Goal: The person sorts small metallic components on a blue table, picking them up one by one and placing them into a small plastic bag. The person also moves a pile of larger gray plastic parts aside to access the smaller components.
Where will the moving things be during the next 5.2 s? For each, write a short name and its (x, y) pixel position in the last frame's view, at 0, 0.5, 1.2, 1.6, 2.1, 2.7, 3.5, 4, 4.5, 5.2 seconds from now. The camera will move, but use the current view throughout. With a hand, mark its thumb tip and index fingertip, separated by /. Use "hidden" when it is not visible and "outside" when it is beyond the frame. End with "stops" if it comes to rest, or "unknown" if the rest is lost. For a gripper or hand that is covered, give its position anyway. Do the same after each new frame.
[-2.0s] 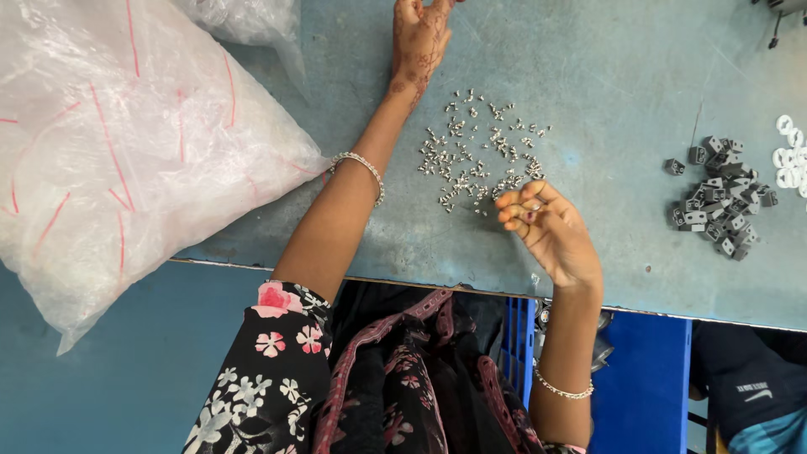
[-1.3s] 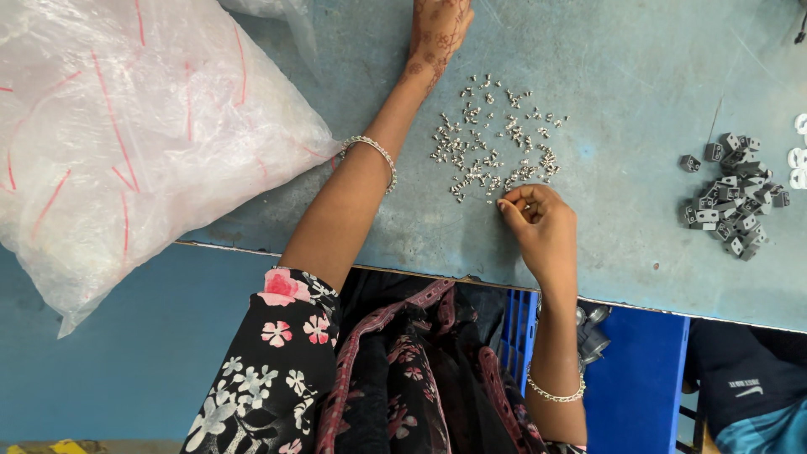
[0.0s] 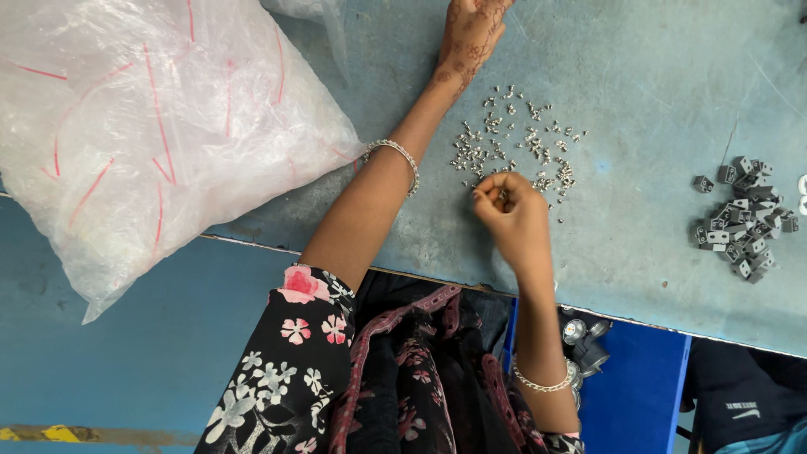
handful of small silver screws: hidden hidden hidden hidden hidden hidden (502, 16) (484, 5) (500, 13) (500, 11)
left hand: outside/(500, 11) outside outside outside outside outside outside outside outside outside
right hand: (481, 196)/(483, 193) (464, 191)/(471, 187) (480, 165)/(478, 158) (460, 171)/(465, 164) (460, 148)/(468, 143) (529, 87)/(531, 81) (543, 18)/outside (527, 71)/(524, 57) (546, 57)/(546, 42) (541, 55)/(541, 46)

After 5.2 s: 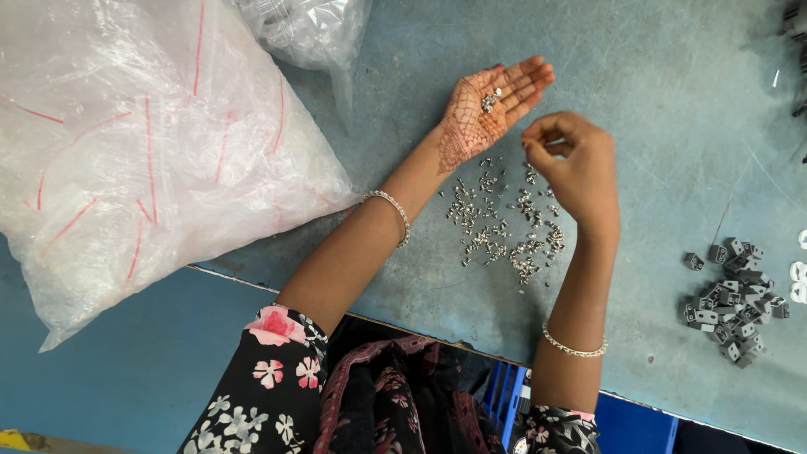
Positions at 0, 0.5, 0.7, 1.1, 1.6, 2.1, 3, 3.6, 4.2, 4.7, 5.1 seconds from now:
handful of small silver screws: (490, 100) (483, 93) (482, 92) (501, 108) (487, 94) (483, 89) (485, 83) stops
left hand: (500, 67)/(538, 63) (491, 63)/(526, 50) (490, 62)/(525, 49) (509, 74)/(551, 71) (496, 64)/(529, 52) (492, 58)/(526, 46) (490, 51)/(523, 38) (490, 50)/(523, 37) stops
right hand: (527, 147)/(527, 138) (484, 168)/(484, 151) (487, 166)/(488, 154) (522, 110)/(524, 104) (468, 192)/(466, 185) (484, 175)/(478, 170) (452, 196)/(454, 189) (451, 187)/(452, 180) (481, 201)/(475, 201) (462, 209)/(469, 206) (460, 215)/(471, 210)

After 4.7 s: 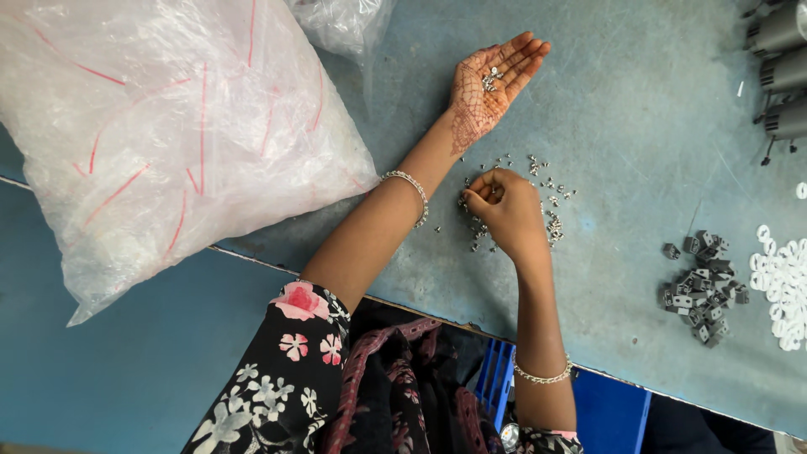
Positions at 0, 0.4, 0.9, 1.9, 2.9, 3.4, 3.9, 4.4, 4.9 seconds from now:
right hand: (468, 195)/(474, 193) (467, 201)/(477, 197) (491, 196)/(487, 197) (441, 235)/(446, 224) (496, 178)/(499, 174) (496, 194)/(492, 186) (494, 186)/(490, 185) (479, 195)/(479, 191) (507, 160)/(505, 161)

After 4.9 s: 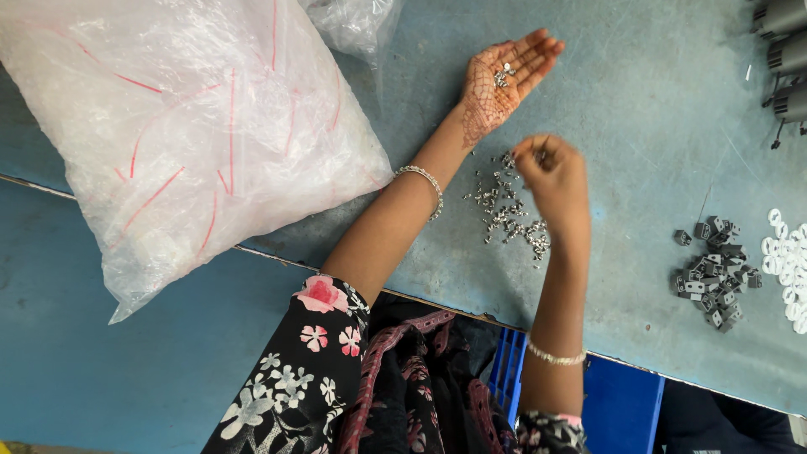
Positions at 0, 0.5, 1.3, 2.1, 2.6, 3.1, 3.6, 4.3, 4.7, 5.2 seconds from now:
left hand: (512, 47)/(545, 37) (516, 57)/(532, 57) (518, 59)/(540, 55) stops
right hand: (516, 152)/(513, 154) (519, 146)/(511, 134) (509, 171)/(513, 164) (521, 166)/(519, 159) (510, 171)/(510, 165) (505, 170)/(506, 167) (526, 178)/(519, 173) (532, 174)/(528, 170) (518, 172)/(518, 164) (523, 169)/(520, 164)

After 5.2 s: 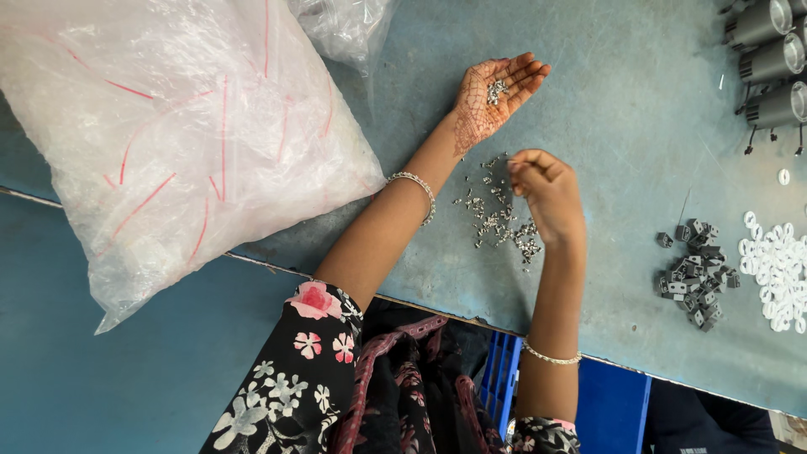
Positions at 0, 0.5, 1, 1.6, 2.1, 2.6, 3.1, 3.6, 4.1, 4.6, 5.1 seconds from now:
right hand: (514, 167)/(510, 163) (494, 179)/(494, 178) (481, 205)/(481, 199) (481, 200)/(482, 195) (468, 225)/(467, 217) (527, 203)/(519, 203) (511, 194)/(512, 188) (511, 198)/(510, 190) (520, 191)/(515, 185) (509, 190)/(508, 189) (520, 183)/(520, 182)

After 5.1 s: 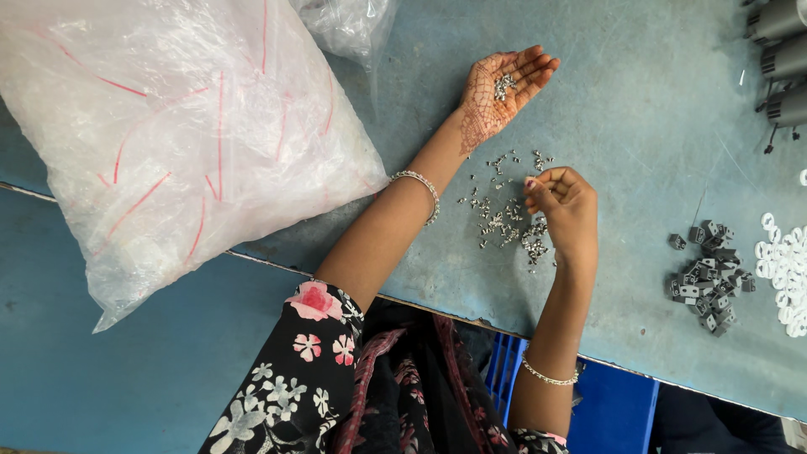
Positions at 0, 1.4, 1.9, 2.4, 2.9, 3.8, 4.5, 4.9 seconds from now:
right hand: (529, 182)/(529, 181) (505, 205)/(502, 202) (495, 207)/(491, 200) (501, 224)/(498, 216) (492, 224)/(492, 218) (486, 218)/(489, 214) (496, 241)/(494, 226) (493, 233)/(493, 226)

